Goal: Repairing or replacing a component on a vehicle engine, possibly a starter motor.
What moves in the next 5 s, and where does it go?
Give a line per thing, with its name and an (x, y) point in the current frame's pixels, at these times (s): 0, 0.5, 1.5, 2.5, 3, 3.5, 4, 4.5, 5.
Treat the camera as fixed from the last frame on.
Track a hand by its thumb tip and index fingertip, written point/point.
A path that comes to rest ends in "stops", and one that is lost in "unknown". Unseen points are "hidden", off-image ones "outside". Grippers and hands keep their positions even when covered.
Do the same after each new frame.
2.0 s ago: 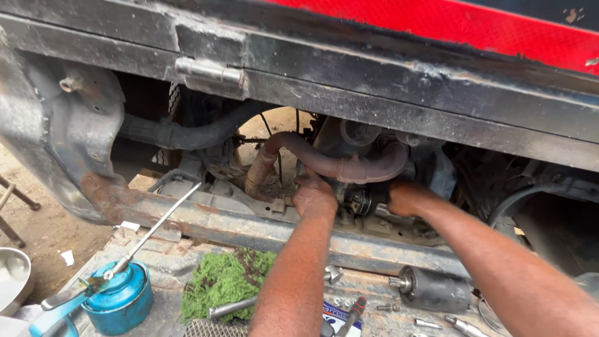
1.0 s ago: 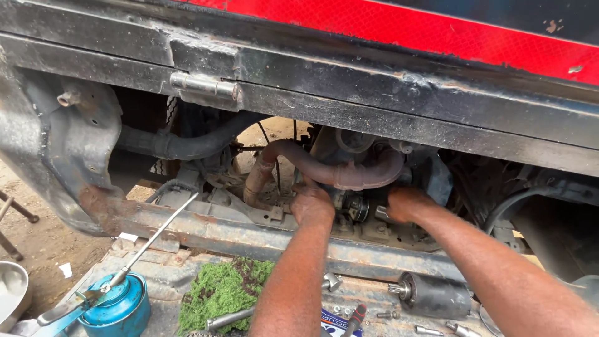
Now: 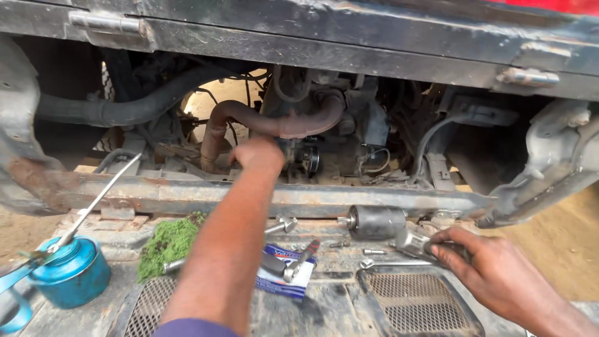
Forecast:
long steel socket wrench: hidden hidden (460, 260) (418, 245) (413, 219) (352, 156) (349, 150) stops
small steel bolt: (339, 244) (332, 237) (315, 221) (365, 243) (353, 222) hidden hidden hidden hidden
left hand: (272, 154)/(255, 143) (334, 242)/(334, 234) (327, 241)/(337, 222) (376, 264)/(384, 245) (368, 242)/(376, 229) (329, 142)/(316, 137) (335, 148)/(329, 144) (341, 149)/(339, 145) (343, 141)/(339, 140)
right hand: (434, 251)/(434, 243) (444, 274)/(440, 255) (464, 271)/(449, 249) (467, 270)/(453, 238) (438, 228)/(426, 216) (372, 151)/(370, 155) (369, 151)/(365, 148) (365, 150)/(366, 157) (370, 149)/(368, 152)

